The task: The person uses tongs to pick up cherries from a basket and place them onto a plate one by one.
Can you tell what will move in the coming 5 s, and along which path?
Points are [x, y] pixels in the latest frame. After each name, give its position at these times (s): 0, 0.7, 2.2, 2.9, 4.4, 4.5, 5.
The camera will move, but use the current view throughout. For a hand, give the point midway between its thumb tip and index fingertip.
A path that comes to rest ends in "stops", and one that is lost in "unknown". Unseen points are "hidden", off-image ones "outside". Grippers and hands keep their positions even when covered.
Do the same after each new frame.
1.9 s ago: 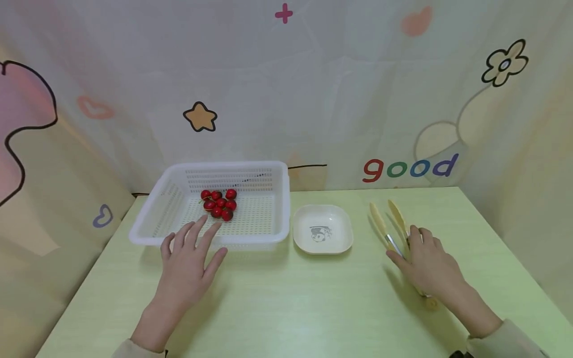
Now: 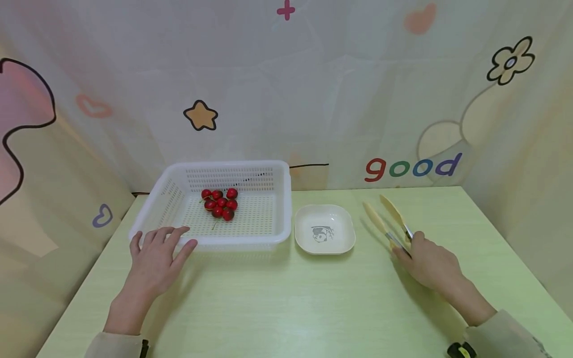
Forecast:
yellow-tipped metal tongs: [404, 243] [391, 232] [354, 207] [316, 198] [263, 203] [260, 205] [255, 210]
right hand: [399, 247] [386, 229] [354, 205] [315, 197] [268, 204] [267, 206] [260, 210]

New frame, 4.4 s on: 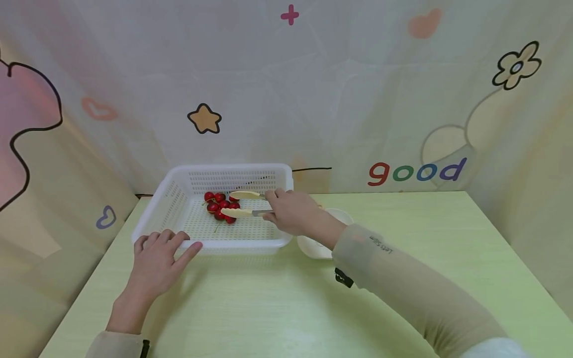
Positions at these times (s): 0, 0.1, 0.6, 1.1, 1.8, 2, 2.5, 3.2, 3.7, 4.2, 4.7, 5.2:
yellow-tipped metal tongs: [265, 206] [262, 208] [258, 213] [259, 215] [258, 209] [258, 206] [266, 196] [292, 195] [321, 198] [346, 208] [364, 223] [363, 229]
red cherry: [230, 219] [230, 219] [230, 219] [230, 217] [223, 208] [222, 204] [225, 190] [247, 182] [273, 181] [299, 189] [318, 205] [319, 217]
right hand: [271, 208] [269, 209] [262, 213] [264, 215] [262, 210] [262, 207] [271, 199] [295, 197] [318, 200] [343, 208] [360, 221] [358, 228]

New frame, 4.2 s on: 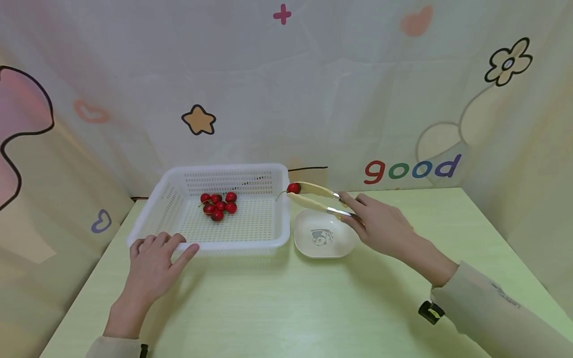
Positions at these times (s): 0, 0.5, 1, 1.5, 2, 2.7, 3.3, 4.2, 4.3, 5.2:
yellow-tipped metal tongs: [342, 207] [360, 222] [359, 227] [358, 228] [357, 226] [350, 204] [319, 190] [271, 191] [268, 192] [257, 202]
red cherry: [294, 189] [313, 205] [314, 217] [314, 220] [317, 228] stops
right hand: [339, 207] [356, 220] [354, 226] [353, 228] [353, 226] [346, 204] [319, 192] [274, 191] [272, 193] [262, 204]

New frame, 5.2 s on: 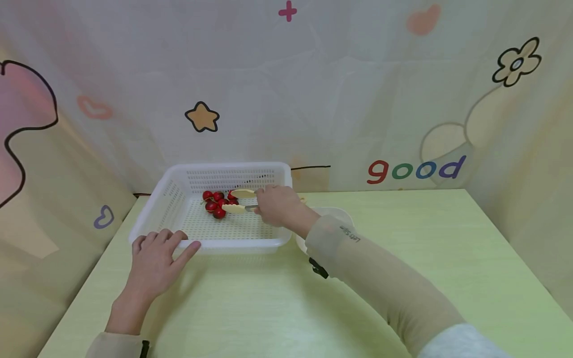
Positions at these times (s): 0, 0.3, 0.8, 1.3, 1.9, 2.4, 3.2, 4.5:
yellow-tipped metal tongs: [259, 201] [259, 202] [260, 202] [259, 201] [264, 198] [276, 197] [312, 197] [361, 222]
red cherry: [233, 203] [233, 203] [233, 202] [229, 200] [229, 195] [236, 192] [265, 186] [314, 209]
right hand: [264, 203] [264, 204] [266, 206] [264, 203] [268, 199] [280, 199] [316, 199] [358, 222]

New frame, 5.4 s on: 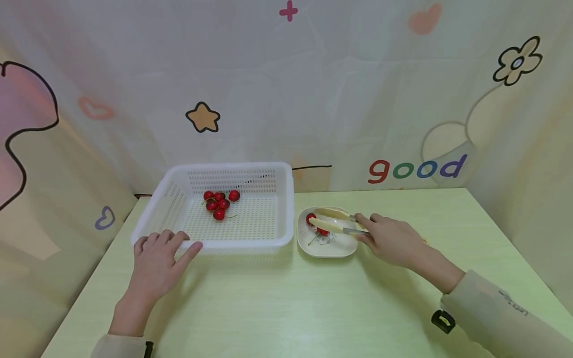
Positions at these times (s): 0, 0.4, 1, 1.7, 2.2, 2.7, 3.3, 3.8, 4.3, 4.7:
yellow-tipped metal tongs: [358, 227] [356, 223] [354, 205] [332, 199] [315, 194] [301, 190] [292, 188] [280, 189] [272, 190] [267, 194]
right hand: [354, 225] [353, 222] [351, 205] [330, 199] [315, 196] [302, 190] [293, 187] [286, 188] [276, 191] [271, 194]

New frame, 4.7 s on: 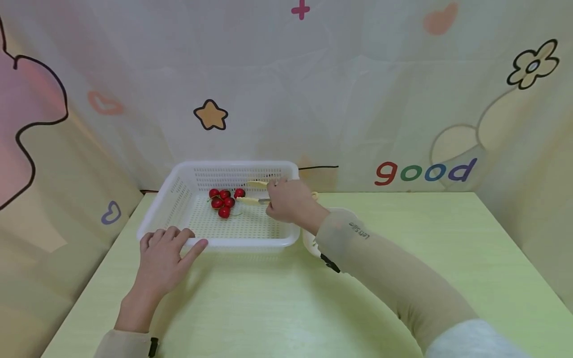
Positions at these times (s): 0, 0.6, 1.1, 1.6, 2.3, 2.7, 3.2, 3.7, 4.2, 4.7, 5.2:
yellow-tipped metal tongs: [273, 193] [267, 195] [266, 196] [266, 195] [276, 192] [286, 195] [303, 199] [328, 202] [356, 209] [372, 224] [374, 226]
red cherry: [240, 193] [240, 193] [239, 193] [237, 192] [237, 189] [244, 189] [258, 189] [278, 184] [307, 191] [325, 208] [329, 214]
right hand: [277, 194] [269, 194] [269, 198] [271, 197] [276, 193] [290, 194] [309, 200] [333, 201] [358, 208] [372, 221] [375, 226]

